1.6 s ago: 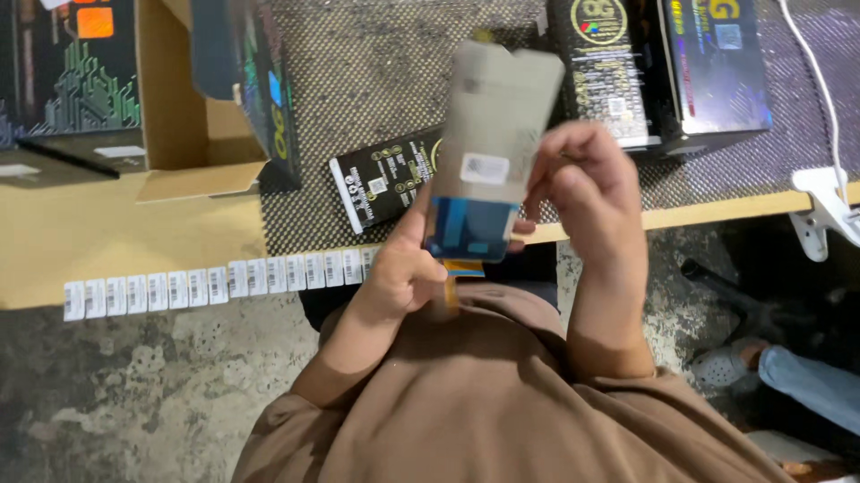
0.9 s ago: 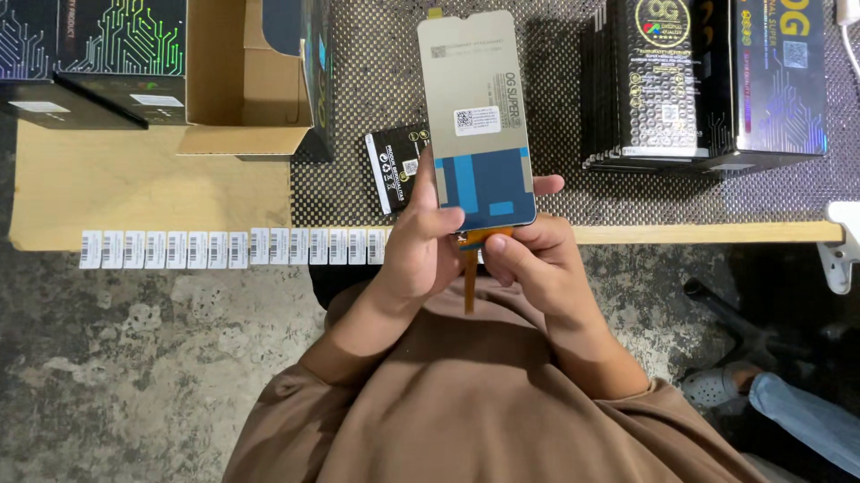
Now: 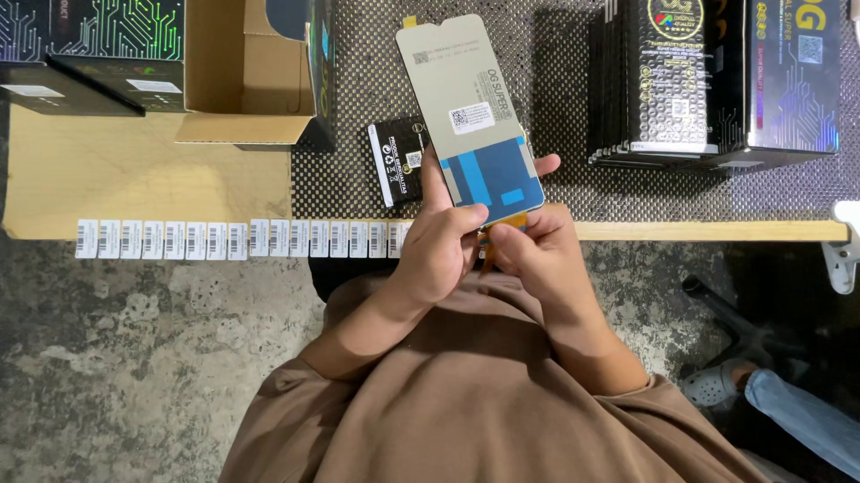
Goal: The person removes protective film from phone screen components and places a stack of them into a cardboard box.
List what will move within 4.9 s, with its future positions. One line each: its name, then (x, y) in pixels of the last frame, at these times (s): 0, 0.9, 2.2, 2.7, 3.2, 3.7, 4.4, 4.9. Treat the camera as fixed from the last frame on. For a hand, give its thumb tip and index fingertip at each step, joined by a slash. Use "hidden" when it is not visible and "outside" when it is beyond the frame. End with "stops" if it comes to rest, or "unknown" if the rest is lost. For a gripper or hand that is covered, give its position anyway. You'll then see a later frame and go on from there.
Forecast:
phone screen: (469, 121) (467, 119) (513, 127) (509, 128) (489, 125) (536, 111) (559, 188) (554, 178)
clear printed protective film: hidden hidden hidden hidden hidden (536, 111) (559, 188) (560, 182)
left hand: (482, 201)/(491, 134) (482, 204)/(487, 131) (513, 263)/(476, 146) (520, 254)/(479, 146) (503, 232)/(467, 140) (474, 203)/(485, 135) (509, 276)/(516, 276) (513, 272)/(520, 271)
right hand: (494, 227)/(514, 259) (491, 241)/(492, 256) (525, 240)/(523, 223) (526, 244)/(525, 225) (561, 222)/(545, 187) (513, 198)/(514, 143) (652, 138)/(637, 106) (602, 129)/(617, 141)

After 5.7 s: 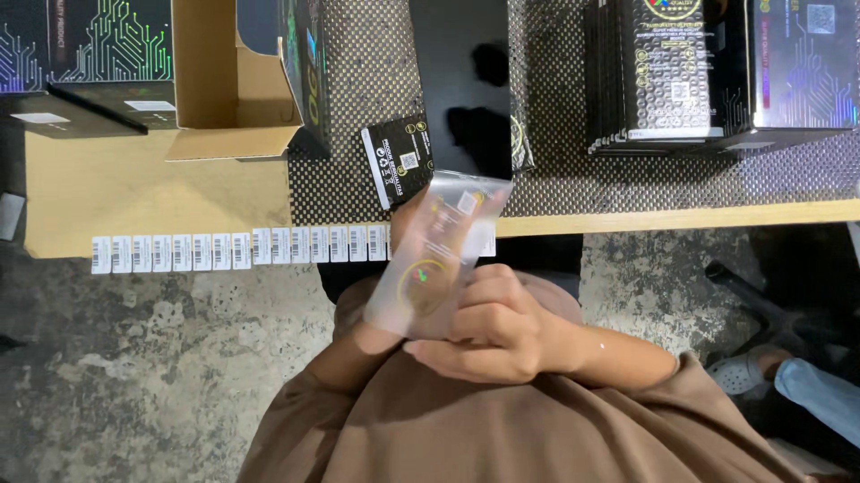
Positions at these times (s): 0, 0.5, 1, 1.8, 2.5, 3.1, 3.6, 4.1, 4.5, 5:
phone screen: (464, 83) (455, 85) (501, 86) (522, 106) (535, 131) (535, 135) (544, 158) (551, 150) (552, 148) (550, 125)
clear printed protective film: (437, 258) (420, 255) (493, 280) (599, 261) (582, 159) (494, 237) (554, 154) (567, 195) (552, 148) (550, 125)
left hand: (417, 199)/(458, 191) (434, 182)/(482, 183) (467, 200)/(467, 206) (501, 225)/(488, 197) (498, 236)/(496, 219) (476, 210)/(508, 222) (483, 211)/(506, 234) (494, 213)/(491, 259) (483, 230)/(510, 233) (495, 228)/(512, 237)
right hand: (415, 338)/(423, 350) (393, 340)/(396, 354) (545, 358)/(549, 354) (738, 260)/(725, 235) (710, 117)/(719, 125) (623, 210)/(620, 224) (582, 230)/(602, 130) (557, 239)/(537, 199) (654, 143)/(649, 105) (519, 213)/(519, 190)

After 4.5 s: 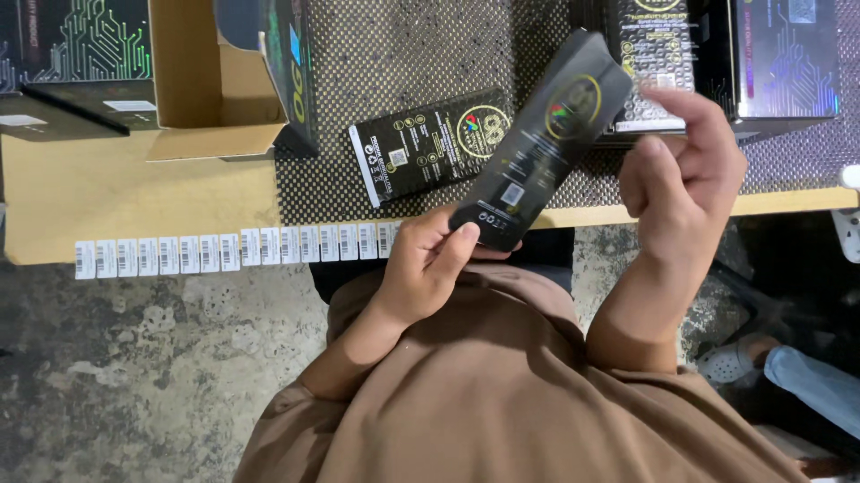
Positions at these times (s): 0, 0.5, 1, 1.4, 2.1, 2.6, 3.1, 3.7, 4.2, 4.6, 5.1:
phone screen: (544, 141) (542, 118) (552, 128) (549, 125) (540, 123) (542, 124) (536, 111) (554, 116) (457, 90) (422, 95) (421, 102)
clear printed protective film: (544, 141) (542, 118) (552, 128) (549, 125) (540, 123) (542, 124) (536, 111) (554, 116) hidden hidden hidden
left hand: (476, 226)/(504, 228) (489, 224)/(506, 233) (484, 230)/(506, 234) (487, 228)/(510, 221) (481, 227)/(505, 211) (478, 230)/(504, 211) (478, 222)/(504, 211) (478, 220)/(466, 165) (446, 172)/(446, 108) (447, 226)/(448, 111) (439, 225)/(448, 125)
right hand: (647, 134)/(641, 96) (513, 208)/(512, 184) (532, 184)/(531, 199) (545, 169)/(537, 173) (550, 159)/(535, 151) (569, 131)/(536, 131) (539, 157)/(532, 118) (581, 152)/(557, 112) (491, 214)/(575, 108) (459, 284)/(441, 286) (521, 256)/(512, 257)

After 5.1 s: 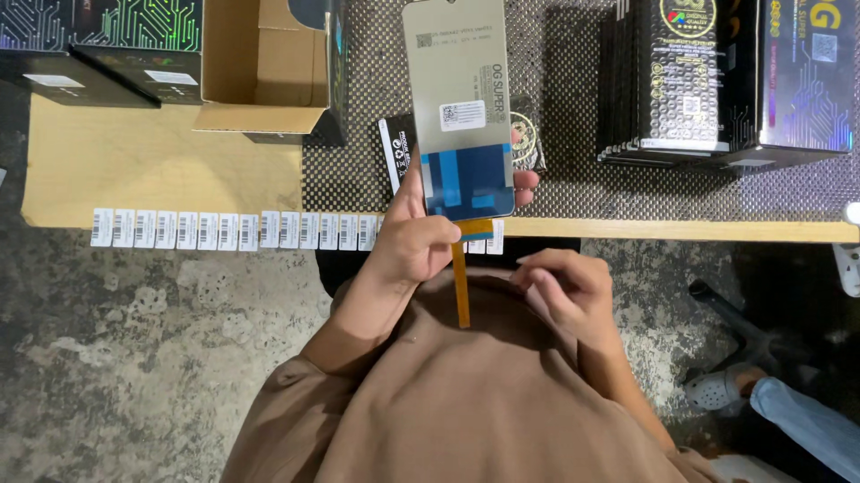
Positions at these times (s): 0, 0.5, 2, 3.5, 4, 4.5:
phone screen: (460, 107) (468, 122) (543, 171) (656, 171) (676, 203) (717, 198)
clear printed protective film: hidden hidden hidden (656, 171) (676, 203) (717, 198)
black bubble sleeve: (400, 154) (400, 154) (400, 154) (400, 154) (483, 162) (526, 212)
white barcode sticker: (494, 239) (509, 239) (536, 188) hidden hidden hidden
left hand: (464, 227)/(483, 132) (464, 217)/(469, 140) (513, 235)/(540, 186) (567, 243)/(608, 165) (509, 197)/(495, 110) (534, 251)/(552, 170)
right hand: (534, 266)/(525, 266) (529, 260)/(510, 244) (525, 152)/(623, 120) (596, 223)/(618, 181) (663, 233)/(689, 207) (703, 232)/(735, 206)

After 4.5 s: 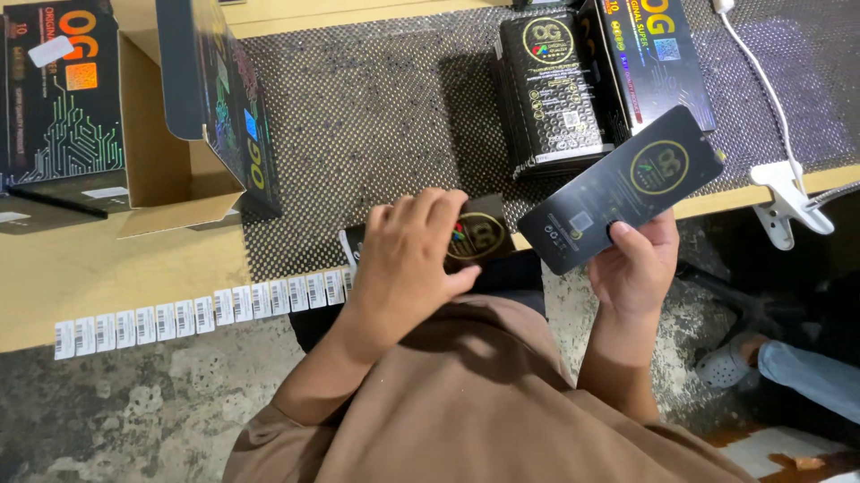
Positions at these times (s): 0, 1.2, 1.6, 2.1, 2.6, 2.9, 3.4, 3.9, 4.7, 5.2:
phone screen: (619, 189) (549, 216) hidden hidden hidden hidden hidden hidden hidden hidden
black bubble sleeve: (433, 241) (504, 230) (508, 138) (562, 75) (560, 84) (557, 81) (556, 76) (464, 140) hidden hidden
stack of black sleeved screens: (551, 91) (551, 91) (551, 91) (551, 91) (551, 91) (555, 89) (551, 87) (464, 143) (412, 141) (417, 138)
left hand: (471, 272)/(465, 197) (523, 272)/(499, 166) (485, 137)/(461, 67) (552, 83)/(505, 15) (560, 103)/(500, 64) (563, 108)/(495, 64) (560, 102)/(509, 83) (459, 177)/(432, 126) (397, 217)/(328, 113) (388, 230)/(330, 130)
right hand: (616, 222)/(637, 193) (573, 237)/(555, 191) (568, 216)/(572, 171) (575, 202)/(595, 173) (557, 203)/(579, 184) (544, 208)/(573, 186) (574, 202)/(589, 186) (511, 126)/(491, 98) (434, 199)/(435, 157) (433, 206)/(429, 169)

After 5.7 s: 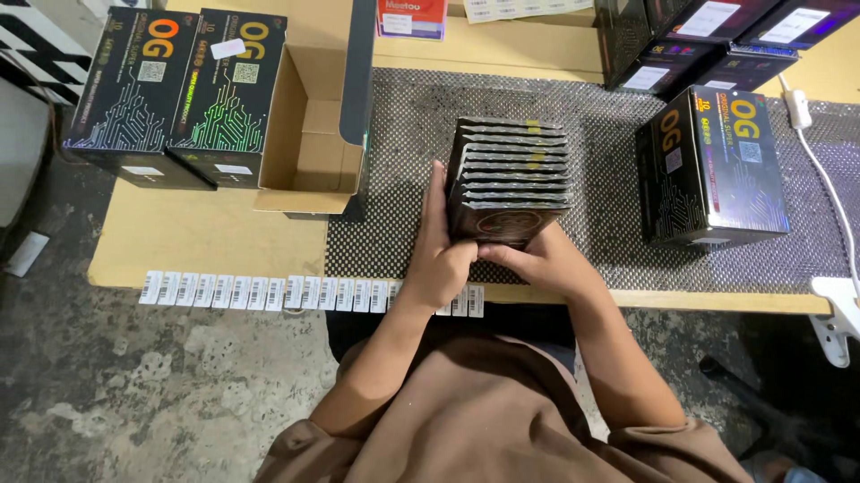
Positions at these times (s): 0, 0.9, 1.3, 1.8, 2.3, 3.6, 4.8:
stack of black sleeved screens: (509, 178) (518, 191) (620, 183) (737, 268) (756, 320) (484, 185) (459, 199)
open black cardboard box: (317, 123) (330, 114) (390, 134) (485, 170) (496, 188) (482, 173) (470, 182)
left hand: (463, 252)/(432, 164) (286, 203)/(280, 179) (439, 172)/(437, 168) (580, 231)/(559, 215) (404, 232)/(393, 270) (397, 225)/(398, 184) (373, 212)/(337, 166)
right hand: (481, 255)/(478, 223) (484, 257)/(489, 222) (565, 242)/(584, 186) (683, 295)/(700, 271) (776, 384)/(767, 363) (512, 251)/(518, 143) (448, 255)/(454, 199)

